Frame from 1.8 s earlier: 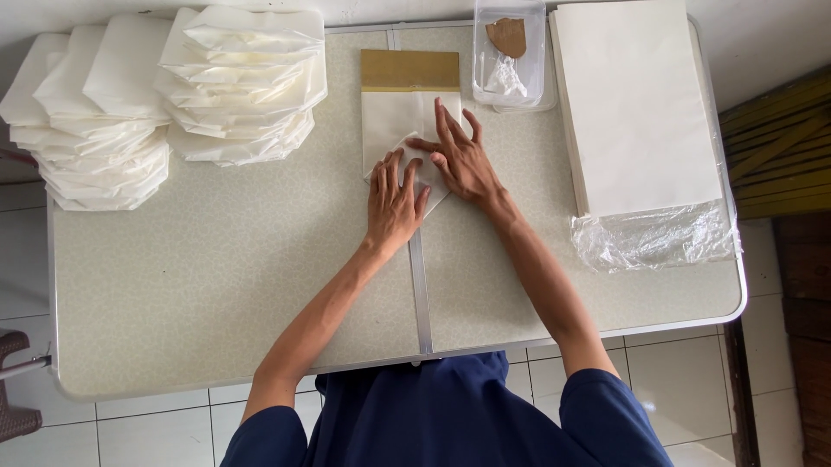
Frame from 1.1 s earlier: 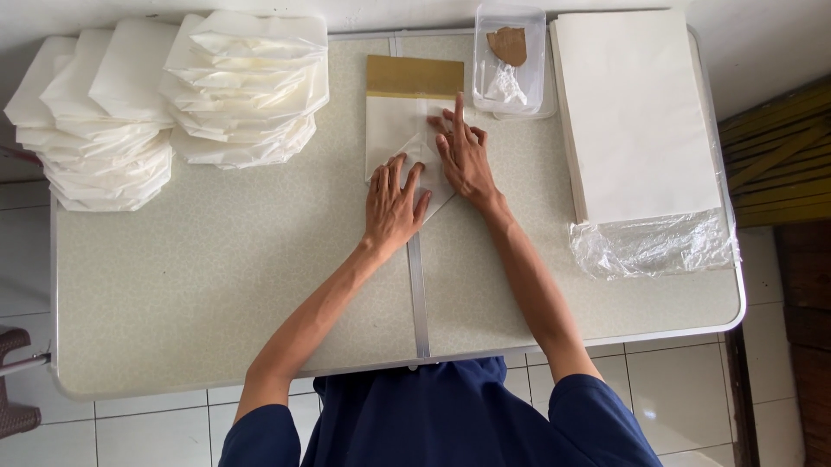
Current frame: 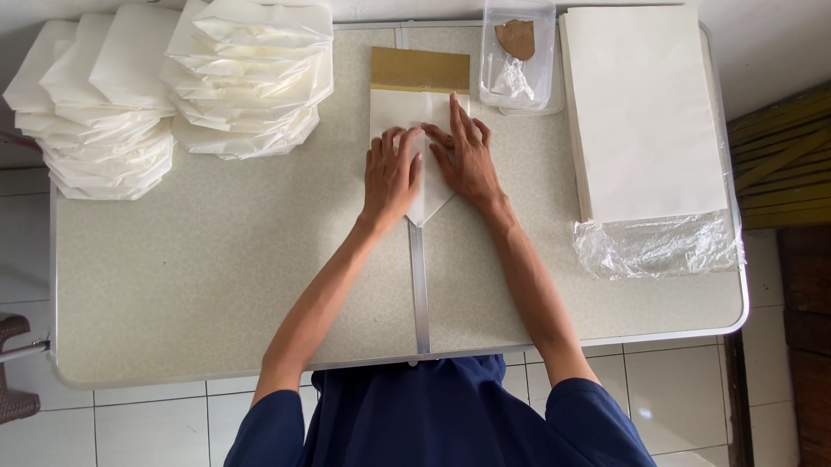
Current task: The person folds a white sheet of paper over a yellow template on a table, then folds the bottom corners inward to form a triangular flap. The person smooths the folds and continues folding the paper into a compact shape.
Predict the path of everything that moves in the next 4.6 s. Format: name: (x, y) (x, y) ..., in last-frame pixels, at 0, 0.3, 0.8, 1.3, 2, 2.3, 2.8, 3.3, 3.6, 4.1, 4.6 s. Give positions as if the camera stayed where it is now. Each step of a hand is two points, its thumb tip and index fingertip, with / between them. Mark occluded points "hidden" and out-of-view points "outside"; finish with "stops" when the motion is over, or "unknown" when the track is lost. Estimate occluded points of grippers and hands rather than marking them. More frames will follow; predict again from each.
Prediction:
left hand: (419, 155)/(421, 130) (420, 136)/(419, 133) (413, 129)/(418, 129) (421, 135)/(420, 125) (417, 135)/(419, 138) (415, 131)/(416, 137) (421, 137)/(420, 113) (437, 181)/(428, 139) (449, 190)/(415, 133) (443, 203)/(430, 153) (433, 247)/(448, 214)
right hand: (430, 146)/(454, 97) (437, 146)/(459, 95) (441, 144)/(450, 101) (431, 151)/(439, 107) (432, 151)/(439, 104) (432, 152)/(443, 102) (432, 150)/(442, 102) (434, 147)/(441, 108) (433, 150)/(430, 119) (419, 163)/(442, 103) (425, 163)/(438, 104)

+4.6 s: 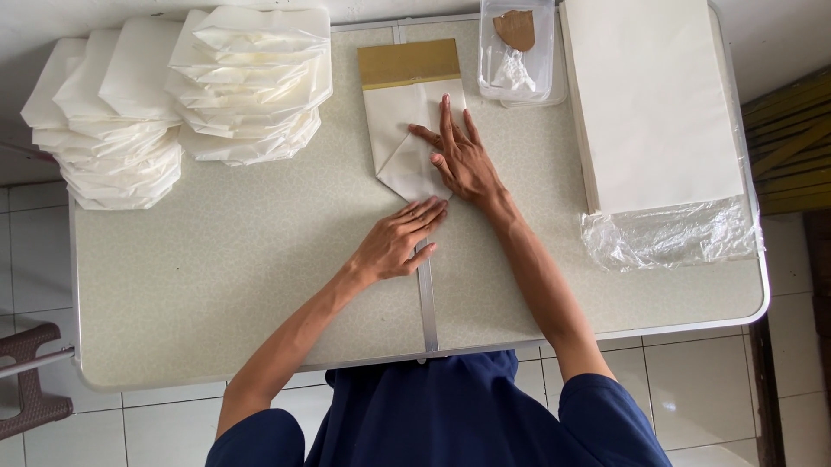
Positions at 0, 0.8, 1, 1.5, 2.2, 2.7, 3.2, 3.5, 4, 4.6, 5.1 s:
left hand: (437, 247)/(451, 213) (438, 226)/(445, 193) (438, 238)/(445, 223) (422, 199)/(425, 180) (446, 205)/(418, 137) (417, 173)/(401, 142) (409, 167)/(394, 142) (409, 165)/(393, 140) (410, 166)/(395, 142) (408, 170)/(418, 151) (405, 172)/(417, 152)
right hand: (424, 163)/(436, 102) (431, 170)/(439, 107) (421, 169)/(435, 108) (424, 158)/(435, 102) (416, 150)/(440, 96) (428, 151)/(450, 94) (468, 116)/(463, 94) (479, 103)/(508, 70) (488, 95)/(516, 71) (426, 137)/(422, 120) (422, 141)/(417, 130)

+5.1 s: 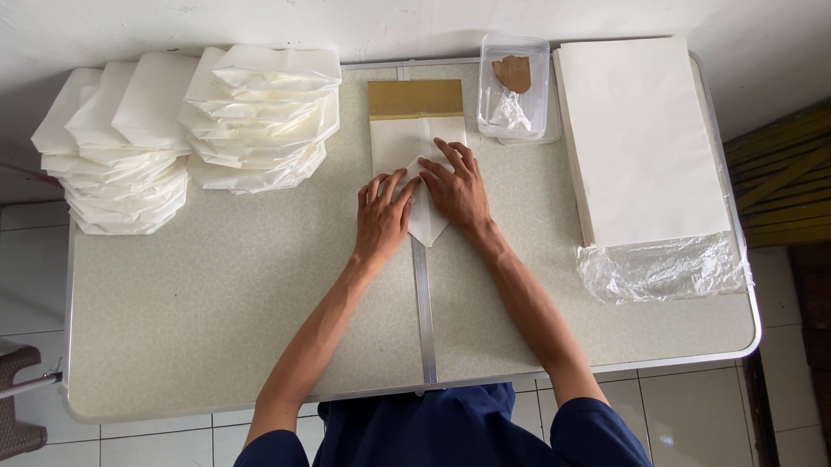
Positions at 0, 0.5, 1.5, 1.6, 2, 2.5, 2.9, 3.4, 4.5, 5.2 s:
left hand: (407, 200)/(419, 181) (408, 200)/(418, 181) (410, 184)/(408, 173) (411, 183)/(411, 175) (406, 182)/(408, 182) (408, 181)/(415, 183) (407, 183)/(418, 190) (409, 185)/(426, 175) (431, 206)/(431, 176) (432, 216)/(429, 189)
right hand: (424, 171)/(420, 161) (423, 172)/(423, 156) (432, 175)/(441, 134) (432, 176)/(441, 135) (442, 182)/(436, 150) (445, 181)/(437, 148) (448, 181)/(435, 153) (457, 186)/(432, 153) (452, 156)/(436, 141) (451, 157)/(437, 141)

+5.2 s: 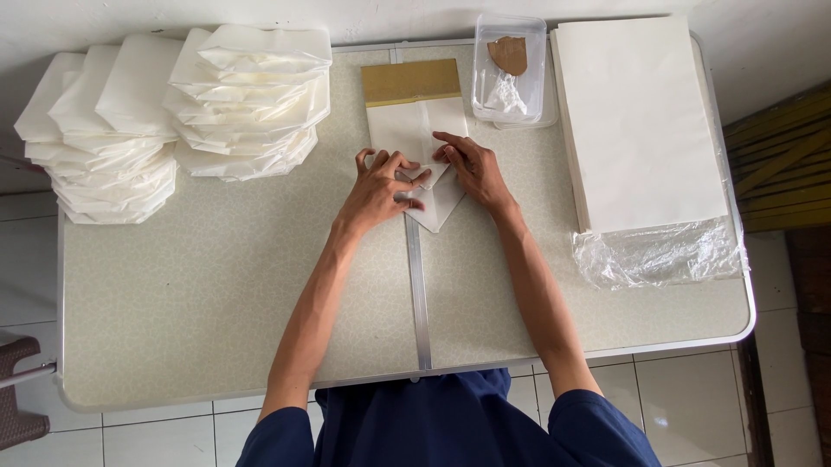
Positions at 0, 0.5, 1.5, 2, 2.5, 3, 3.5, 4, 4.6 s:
white paper wrapped around a yellow template: (418, 145) (417, 144) (410, 139) (412, 139) (415, 140) (411, 142) (409, 139) (415, 135) (401, 120)
left hand: (429, 209)/(426, 181) (430, 223)/(433, 186) (423, 187)/(409, 156) (423, 191)/(413, 154) (419, 191)/(411, 153) (407, 185)/(400, 155) (389, 179)/(386, 156) (419, 193)/(430, 173) (411, 181)/(412, 152)
right hand: (448, 148)/(433, 132) (448, 148)/(433, 133) (437, 158)/(432, 121) (392, 204)/(415, 145) (405, 193)/(458, 134) (417, 180)/(450, 133) (434, 171)/(461, 129) (445, 162)/(451, 131) (480, 123)/(512, 98)

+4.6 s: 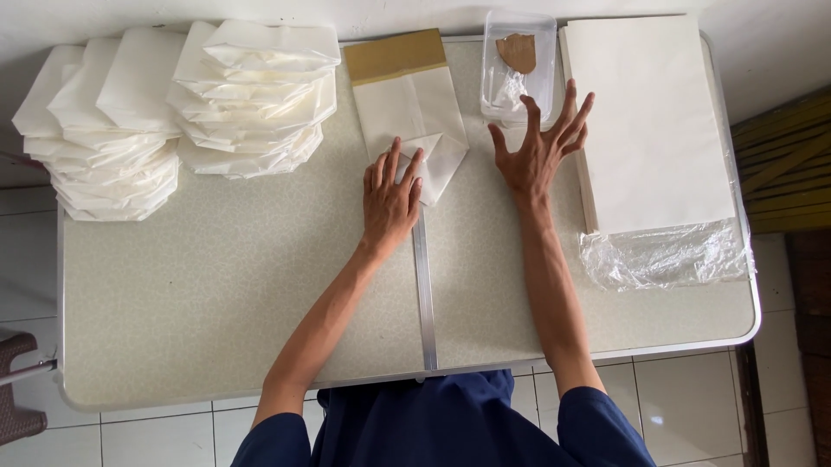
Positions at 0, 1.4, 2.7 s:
right hand: (489, 121)/(522, 96) (445, 205)/(440, 193) (436, 215)/(437, 204)

